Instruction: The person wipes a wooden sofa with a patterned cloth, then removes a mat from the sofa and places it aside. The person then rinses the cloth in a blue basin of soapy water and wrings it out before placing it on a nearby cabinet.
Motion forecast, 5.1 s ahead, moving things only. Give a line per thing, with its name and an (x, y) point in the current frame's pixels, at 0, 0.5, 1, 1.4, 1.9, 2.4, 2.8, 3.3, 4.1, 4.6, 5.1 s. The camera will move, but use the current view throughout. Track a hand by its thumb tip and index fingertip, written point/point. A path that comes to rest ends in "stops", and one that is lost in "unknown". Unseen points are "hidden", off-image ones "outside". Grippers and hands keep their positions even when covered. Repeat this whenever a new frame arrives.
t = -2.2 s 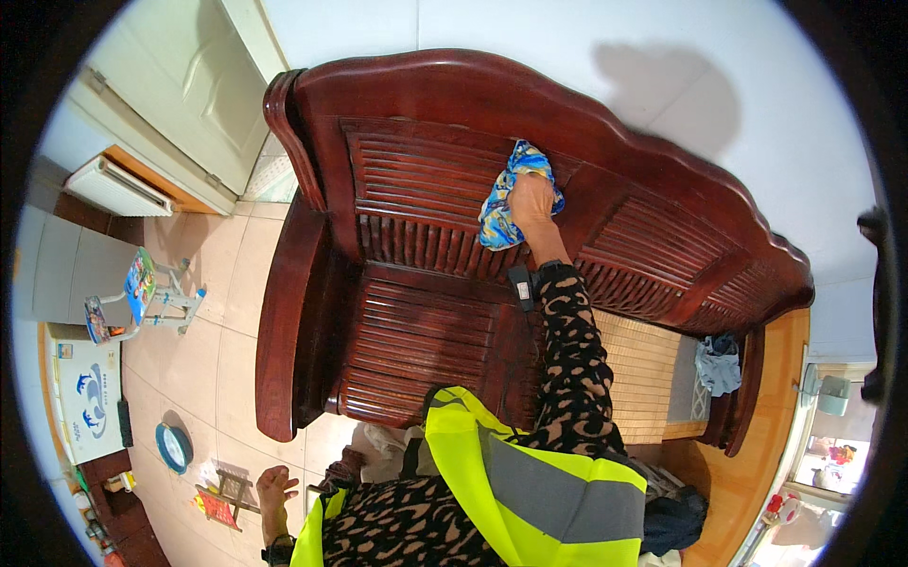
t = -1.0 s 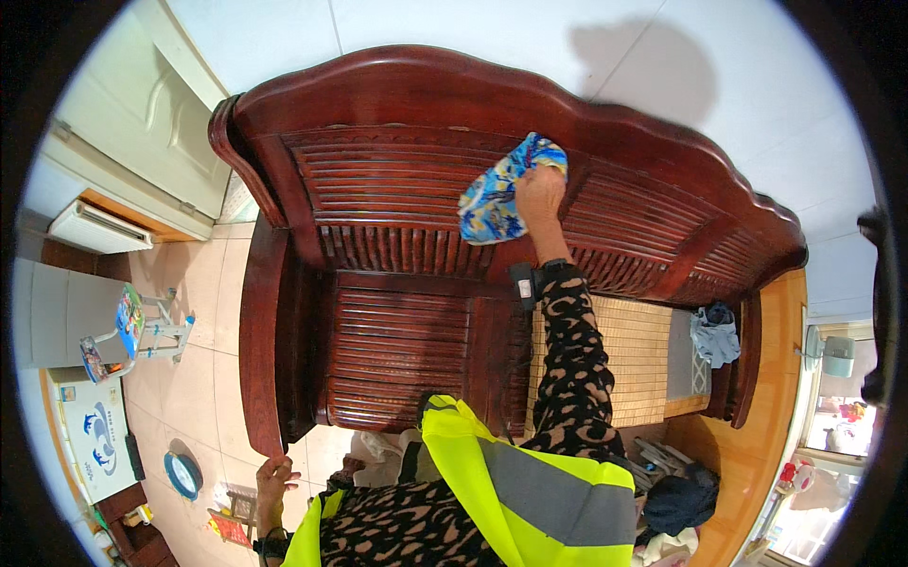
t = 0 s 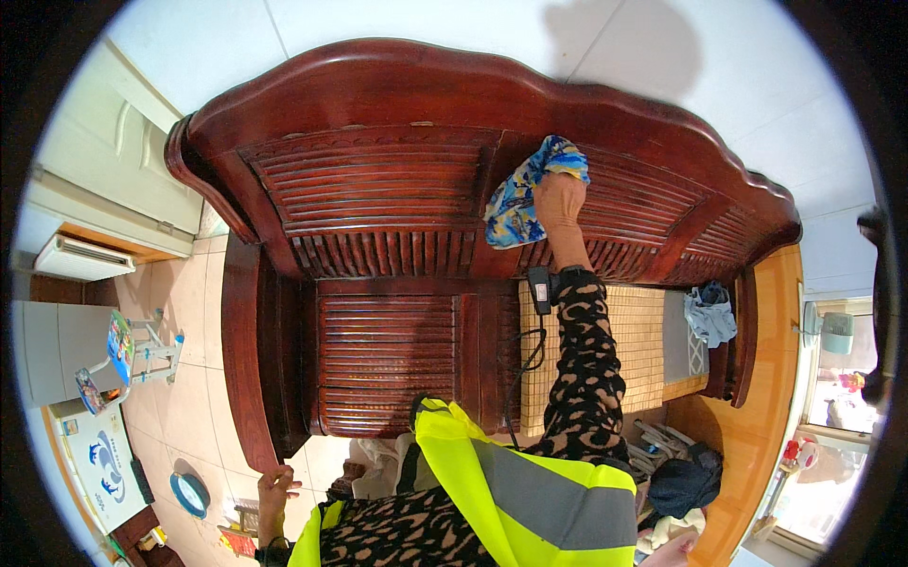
blue and yellow patterned cloth: (532, 191) (506, 175) (404, 175) (392, 175) (323, 181) (254, 161) (308, 208) (364, 339) (475, 312) (462, 312) (327, 317)
left hand: (289, 472)/(289, 468) (297, 470)/(298, 469) (286, 469)/(288, 467) (268, 474)/(272, 472) (262, 467)/(265, 465) (266, 478)/(270, 476) (270, 484)/(274, 482) (262, 466)/(266, 462) (259, 384)/(237, 363) stops
right hand: (541, 179)/(545, 188) (482, 170)/(488, 175) (380, 165)/(380, 164) (371, 159)/(379, 157) (323, 161)/(327, 166) (235, 166)/(259, 164) (300, 215)/(303, 209) (359, 302)/(371, 283) (503, 304)/(519, 309) (444, 299)/(480, 289) (314, 330)/(315, 303)

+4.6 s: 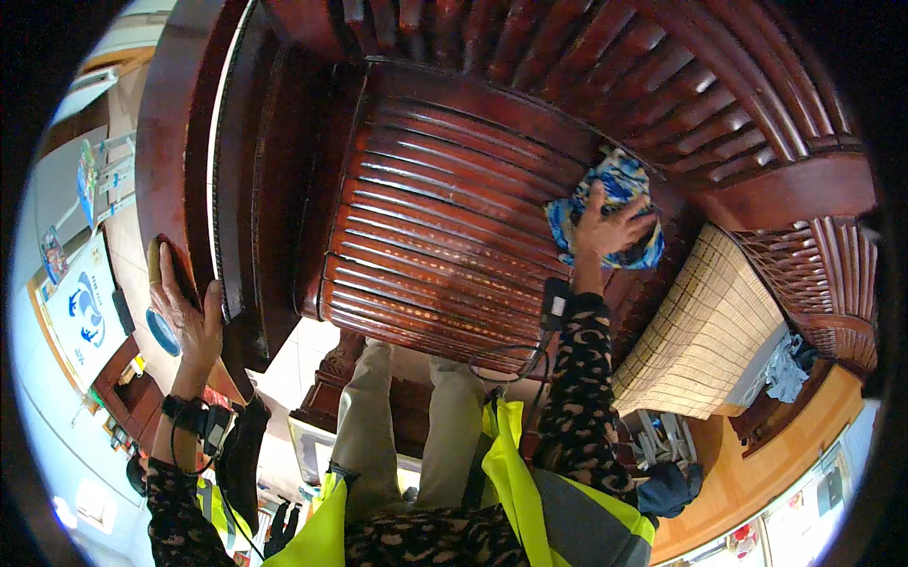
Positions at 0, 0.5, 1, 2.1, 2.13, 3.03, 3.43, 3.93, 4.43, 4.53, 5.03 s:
blue and yellow patterned cloth: (607, 213) (373, 134) (574, 221) (581, 219) (579, 214) (541, 214) (535, 205) (388, 168) (570, 251) (566, 251) (408, 199)
right hand: (592, 179)/(647, 195) (343, 152)/(358, 105) (559, 215)/(585, 190) (575, 194)/(610, 193) (569, 190)/(605, 190) (526, 213)/(547, 193) (514, 192)/(541, 176) (357, 174)/(367, 144) (561, 234)/(592, 231) (556, 231)/(589, 233) (376, 193)/(399, 176)

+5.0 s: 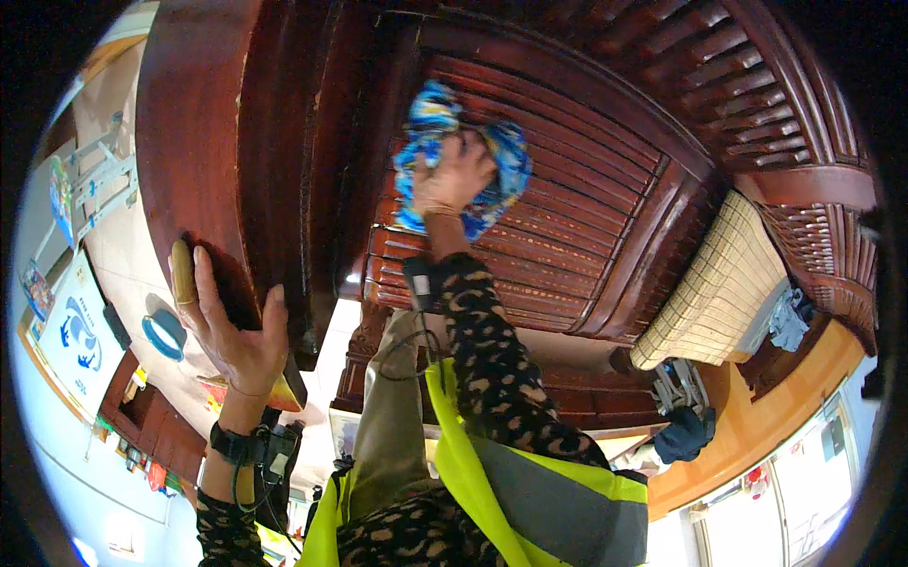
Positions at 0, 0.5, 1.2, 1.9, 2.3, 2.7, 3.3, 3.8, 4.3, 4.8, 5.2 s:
blue and yellow patterned cloth: (457, 163) (530, 179) (535, 198) (553, 205) (599, 235) (554, 220) (440, 194) (608, 249) (480, 219) (497, 223) (591, 275)
right hand: (419, 157)/(446, 138) (508, 176)/(532, 153) (509, 190)/(537, 171) (534, 211)/(556, 185) (592, 217)/(617, 216) (536, 206)/(562, 202) (418, 209)/(432, 168) (592, 240)/(618, 232) (443, 225)/(467, 206) (475, 235)/(490, 206) (577, 267)/(600, 258)

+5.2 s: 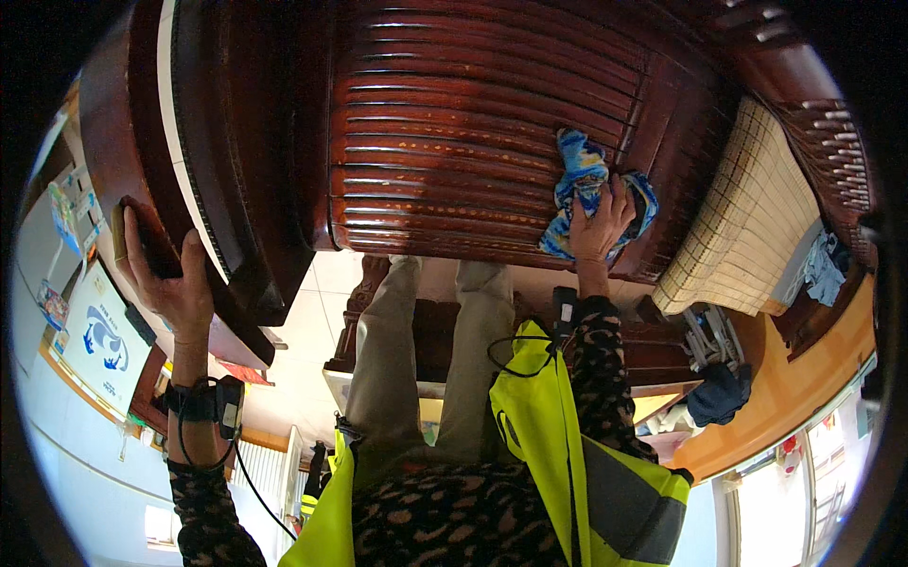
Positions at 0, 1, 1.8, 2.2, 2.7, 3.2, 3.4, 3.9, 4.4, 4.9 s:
blue and yellow patterned cloth: (594, 200) (377, 176) (578, 223) (403, 195) (474, 195) (435, 190) (506, 217) (619, 153) (601, 238) (663, 95)
right hand: (577, 192)/(602, 180) (350, 202)/(356, 168) (549, 223)/(575, 210) (367, 211)/(379, 183) (517, 230)/(533, 196) (402, 205)/(420, 165) (490, 234)/(500, 204) (606, 132)/(631, 117) (593, 232)/(610, 210) (680, 79)/(692, 84)

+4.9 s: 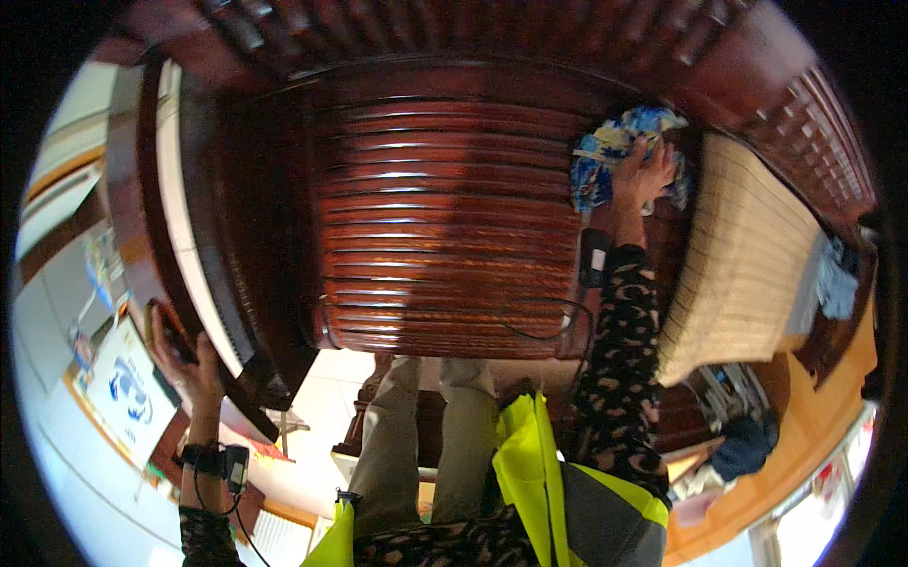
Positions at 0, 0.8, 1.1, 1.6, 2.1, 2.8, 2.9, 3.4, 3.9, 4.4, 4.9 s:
blue and yellow patterned cloth: (627, 159) (339, 128) (340, 132) (345, 237) (361, 324) (577, 331) (568, 331) (551, 269) (531, 333) (477, 344) (534, 348)
left hand: (196, 331)/(155, 308) (218, 342)/(164, 314) (219, 343)/(164, 311) (215, 331)/(162, 302) (212, 325)/(163, 302) (192, 323)/(154, 299) (193, 321)/(153, 297) (193, 319)/(152, 294) (194, 322)/(151, 291) (188, 313)/(146, 283) (189, 316)/(147, 282)
right hand: (639, 137)/(656, 137) (329, 114)/(333, 98) (322, 124)/(310, 104) (329, 241)/(318, 223) (369, 356)/(344, 349) (557, 338)/(569, 323) (547, 338)/(561, 325) (539, 267)/(554, 242) (520, 330)/(548, 325) (482, 349)/(502, 349) (534, 337)/(559, 336)

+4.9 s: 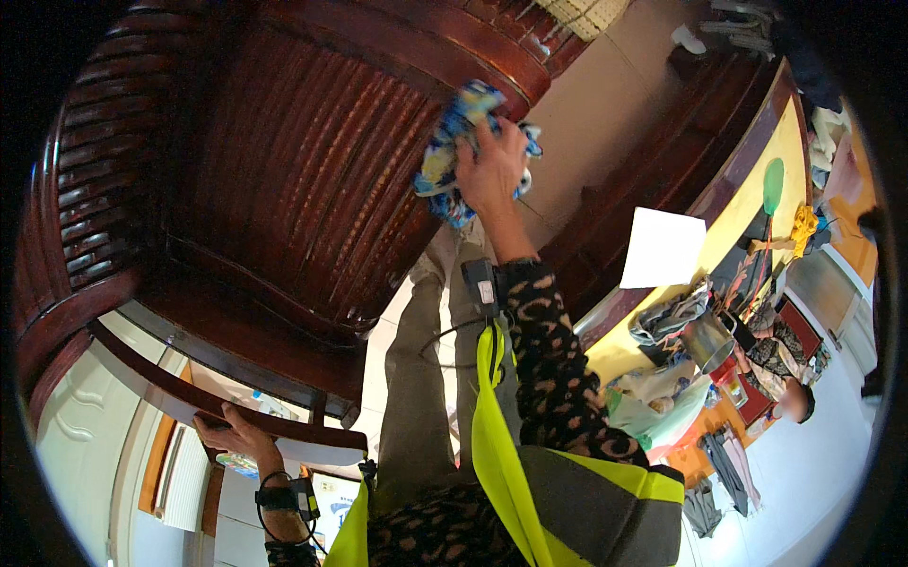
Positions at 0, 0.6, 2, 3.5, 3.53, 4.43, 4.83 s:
blue and yellow patterned cloth: (472, 152) (508, 156) (531, 119) (541, 37) (541, 39) (412, 276) (380, 328)
right hand: (459, 145)/(474, 118) (512, 170)/(527, 148) (522, 114)/(540, 106) (545, 49)/(558, 29) (544, 46)/(560, 29) (395, 285)/(429, 275) (362, 327)/(395, 307)

